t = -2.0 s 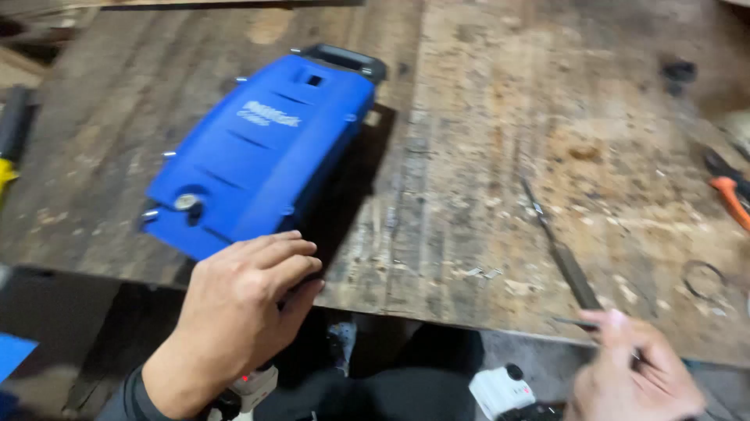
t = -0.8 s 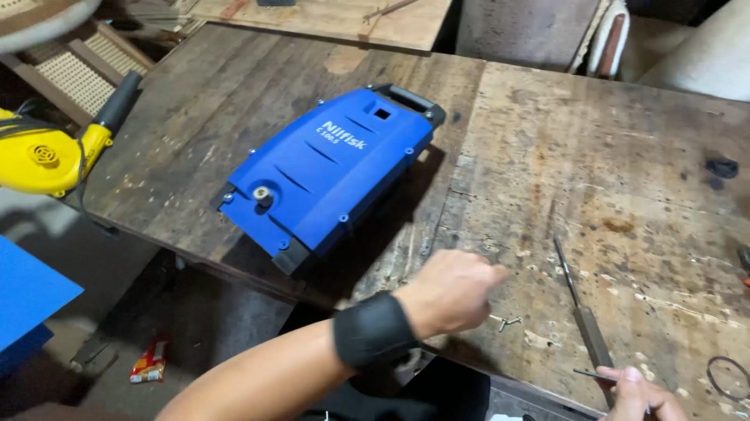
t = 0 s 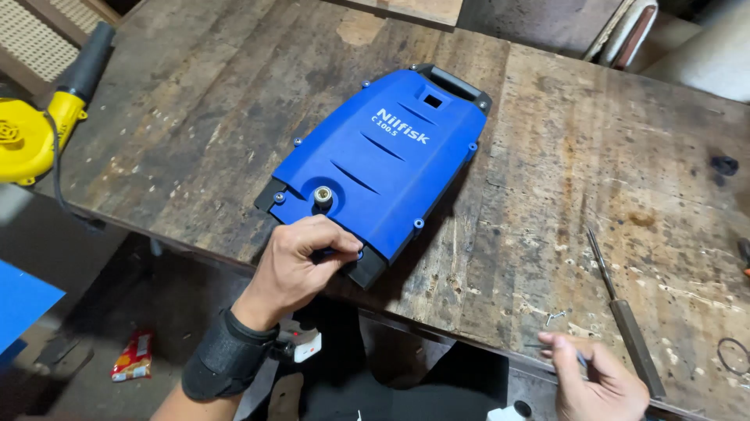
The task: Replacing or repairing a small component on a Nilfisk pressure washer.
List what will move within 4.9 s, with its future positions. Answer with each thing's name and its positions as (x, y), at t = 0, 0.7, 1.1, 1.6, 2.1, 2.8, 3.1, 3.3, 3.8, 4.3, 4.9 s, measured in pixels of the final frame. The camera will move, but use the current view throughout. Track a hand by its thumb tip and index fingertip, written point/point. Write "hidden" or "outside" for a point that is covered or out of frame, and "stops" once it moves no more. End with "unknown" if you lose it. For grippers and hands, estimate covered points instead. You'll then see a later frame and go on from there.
metal hex key: (553, 349) (442, 290) (361, 248) (350, 252) (382, 260) (302, 266) (307, 257) (310, 251) (314, 258) (312, 237) (351, 208)
left hand: (342, 255)/(353, 244) (345, 264)/(348, 255) (349, 260)/(357, 247) (346, 261)/(356, 243) (352, 262)/(358, 253) (345, 273)/(350, 249) (350, 255)/(340, 250) (344, 255)/(348, 248) (360, 255)/(353, 246) (360, 247)/(353, 243) (368, 250)/(358, 240)
right hand: (560, 337)/(555, 338) (421, 275)/(410, 258) (372, 255)/(367, 246) (363, 255)/(352, 245) (408, 276)/(404, 257) (304, 274)/(323, 258) (318, 266)/(324, 248) (326, 255)/(331, 245) (329, 253)/(335, 251) (333, 240)/(321, 231) (348, 221)/(347, 186)

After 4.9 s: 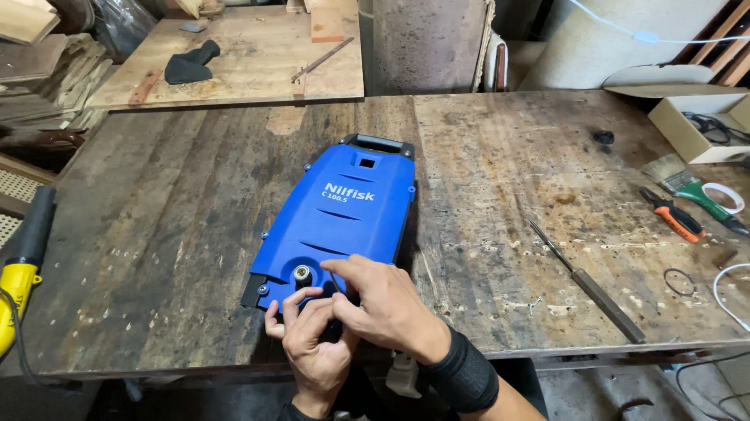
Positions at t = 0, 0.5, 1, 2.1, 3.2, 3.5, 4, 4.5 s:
metal hex key: (335, 284) (353, 312) (303, 368) (364, 324) (343, 334) (337, 323) (327, 328) hidden
left hand: (362, 315)/(350, 310) (327, 323)/(324, 313) (342, 341)/(338, 317) (342, 325)/(338, 313) (342, 329)/(339, 312) (338, 327)/(332, 311) (331, 323)/(330, 314) (335, 330)/(327, 324)
right hand: (336, 297)/(325, 266) (380, 318)/(374, 308) (310, 376)/(303, 355) (387, 325)/(399, 324) (371, 351)/(354, 333) (364, 350)/(343, 323) (346, 360)/(328, 332) (292, 351)/(295, 344)

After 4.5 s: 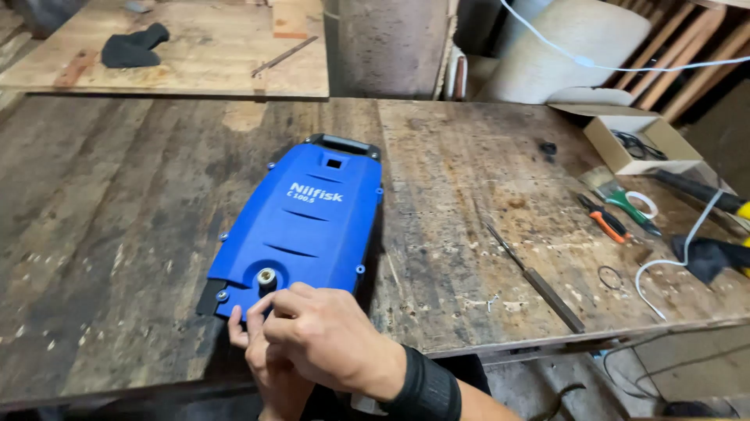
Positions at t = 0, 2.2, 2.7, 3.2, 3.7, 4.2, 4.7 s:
metal hex key: hidden hidden hidden hidden (320, 290) (294, 311) (290, 284)

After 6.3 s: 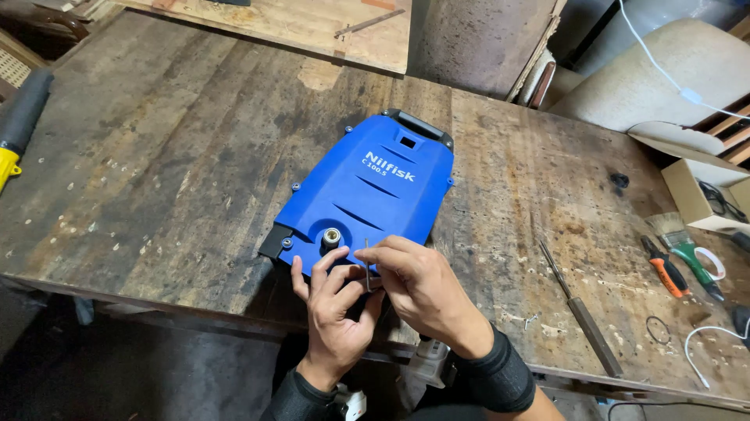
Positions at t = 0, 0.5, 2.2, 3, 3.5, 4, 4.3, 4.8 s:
metal hex key: (367, 267) (390, 279) hidden hidden hidden hidden (326, 340) (346, 314)
right hand: (379, 266)/(361, 255) (403, 272)/(400, 260) unknown

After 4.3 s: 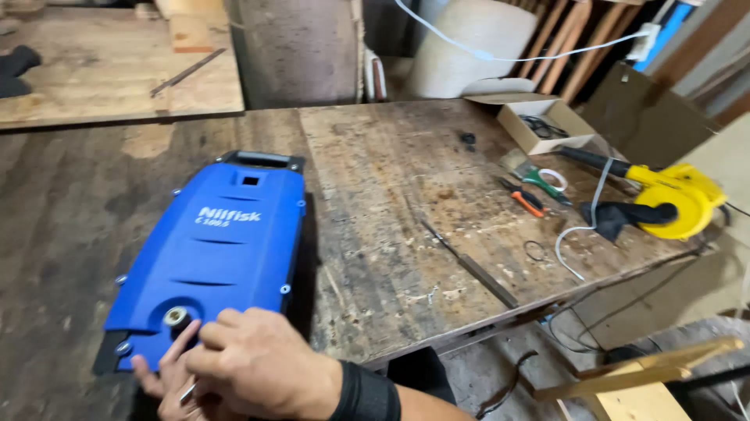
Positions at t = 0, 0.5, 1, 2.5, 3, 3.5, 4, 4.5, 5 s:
metal hex key: (187, 393) (204, 358) hidden hidden hidden (283, 356) (250, 364) (237, 373) (224, 382)
left hand: (225, 359)/(221, 351) (264, 345)/(242, 338) (256, 351)/(239, 331) (247, 388)/(236, 374) (261, 347)/(251, 344) (254, 350)/(250, 342) (254, 352)/(246, 343) (251, 370)/(239, 345) (242, 359)/(234, 351)
right hand: (205, 394)/(205, 375) (208, 350)/(198, 332) (207, 343)/(198, 332) (171, 380)/(160, 374) (257, 313)/(265, 303) (317, 372)/(325, 367) (269, 405)/(261, 388) (235, 416)/(222, 402) outside/(207, 311)

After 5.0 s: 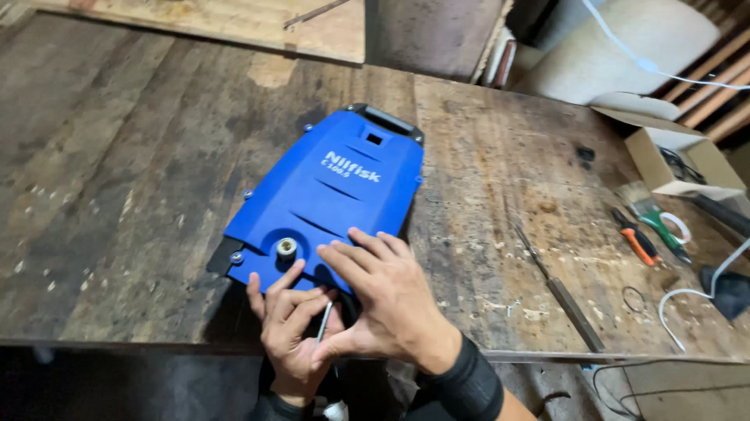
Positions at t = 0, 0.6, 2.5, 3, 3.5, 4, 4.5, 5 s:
metal hex key: (325, 320) (310, 324) hidden hidden (516, 322) (638, 360) (649, 366) (642, 377)
right hand: (316, 358)/(324, 250) (295, 349)/(324, 258) unknown

